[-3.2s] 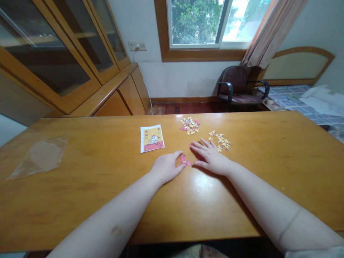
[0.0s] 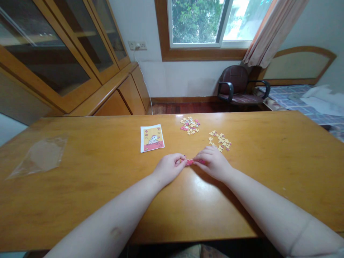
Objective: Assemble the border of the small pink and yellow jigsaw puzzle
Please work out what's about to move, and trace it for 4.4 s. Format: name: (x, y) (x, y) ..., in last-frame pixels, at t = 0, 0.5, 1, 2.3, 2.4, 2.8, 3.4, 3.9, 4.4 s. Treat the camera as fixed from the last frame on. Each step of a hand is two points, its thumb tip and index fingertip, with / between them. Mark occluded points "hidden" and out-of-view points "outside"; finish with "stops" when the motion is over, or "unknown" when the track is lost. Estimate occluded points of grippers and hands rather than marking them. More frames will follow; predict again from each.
left hand: (186, 161)/(186, 164) (187, 162)/(186, 165) (185, 164)/(188, 161) (187, 171)/(192, 165) stops
right hand: (193, 163)/(194, 163) (194, 163)/(194, 164) (198, 163)/(198, 164) (201, 161)/(198, 163) (201, 162)/(199, 165) (201, 162)/(198, 166) (200, 163)/(197, 166) stops

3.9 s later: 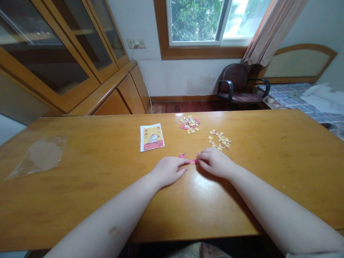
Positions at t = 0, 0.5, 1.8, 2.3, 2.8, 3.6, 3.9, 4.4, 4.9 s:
pink puzzle corner section with white figure: (182, 156) (182, 157) (184, 161) (184, 162) (184, 165) stops
left hand: (186, 169)/(191, 163) (187, 169)/(192, 163) (183, 163)/(182, 155) (183, 164)/(183, 155) (185, 167)/(183, 159) (177, 151)/(178, 152) (180, 150)/(179, 152) (184, 141)/(181, 143) (190, 148)/(188, 150)
right hand: (199, 161)/(198, 164) (198, 163)/(196, 165) (201, 162)/(199, 157) (201, 164)/(200, 158) (201, 167)/(201, 160) (219, 141)/(217, 140) (223, 141)/(219, 140) (224, 144)/(220, 142) (222, 146)/(222, 147)

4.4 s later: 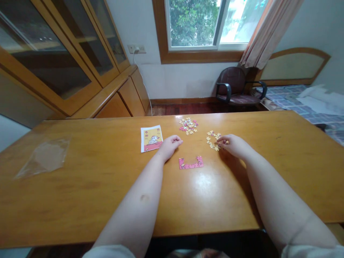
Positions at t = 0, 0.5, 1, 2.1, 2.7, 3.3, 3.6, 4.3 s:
yellow puzzle piece: hidden (219, 146) (201, 146) (183, 144) (184, 145) (185, 147) (186, 147) (194, 145)
left hand: (182, 142)/(180, 144) (188, 148)/(186, 151) (192, 149)/(192, 150) (180, 144)/(180, 146) (181, 145)/(181, 145) (181, 146)/(183, 145) (179, 147)/(182, 148) (185, 149)/(187, 149)
right hand: (221, 144)/(217, 143) (219, 147)/(219, 148) (200, 146)/(201, 144) (200, 148)/(197, 147) (200, 148)/(196, 148) (198, 151)/(195, 150) (194, 160)/(189, 149) (195, 159)/(192, 147)

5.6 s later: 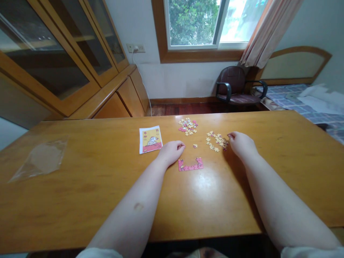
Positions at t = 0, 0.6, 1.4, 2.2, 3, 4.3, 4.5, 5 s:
yellow puzzle piece: (195, 145) (195, 145) (195, 145) (195, 145) (195, 145) hidden hidden (180, 144)
right hand: (229, 136)/(227, 137) (233, 134)/(230, 135) (229, 136)/(229, 138) (213, 139)/(211, 134) (209, 140)/(206, 137) (195, 154)/(192, 148) (196, 153)/(192, 146) (196, 152)/(193, 145)

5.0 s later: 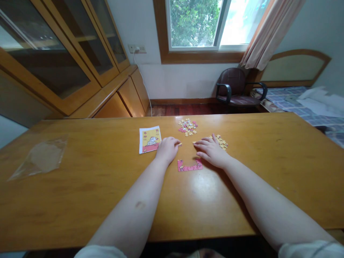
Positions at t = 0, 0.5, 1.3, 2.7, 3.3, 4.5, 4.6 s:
right hand: (196, 153)/(193, 145) (196, 153)/(193, 144) (195, 154)/(193, 144) (195, 156)/(192, 144) (197, 152)/(195, 143) (227, 141)/(224, 141) (229, 142)/(226, 141)

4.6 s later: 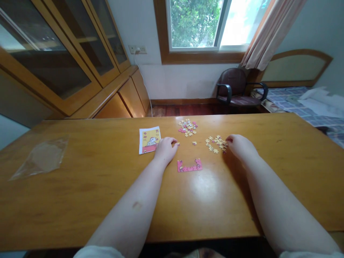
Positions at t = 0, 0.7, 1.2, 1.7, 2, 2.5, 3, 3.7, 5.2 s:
yellow puzzle piece: (178, 144) (178, 144) (178, 144) (178, 144) (178, 144) (178, 144) (179, 143) (194, 144) (192, 143)
yellow and pink puzzle piece: (224, 150) (224, 150) (224, 150) (224, 150) (224, 150) (226, 149) (226, 146) (201, 143) (195, 142)
left hand: (176, 144)/(177, 143) (176, 144)/(177, 143) (176, 144)/(177, 143) (176, 144)/(177, 143) (176, 144)/(177, 143) (176, 144)/(177, 143) (175, 143)/(177, 143) (192, 148)/(193, 147) (190, 144)/(191, 146)
right hand: (229, 142)/(226, 142) (225, 147)/(227, 148) (230, 149)/(226, 146) (227, 148)/(227, 150) (229, 148)/(229, 149) (228, 149)/(228, 152) (227, 147)/(227, 146) (203, 142)/(199, 143) (196, 144)/(195, 142)

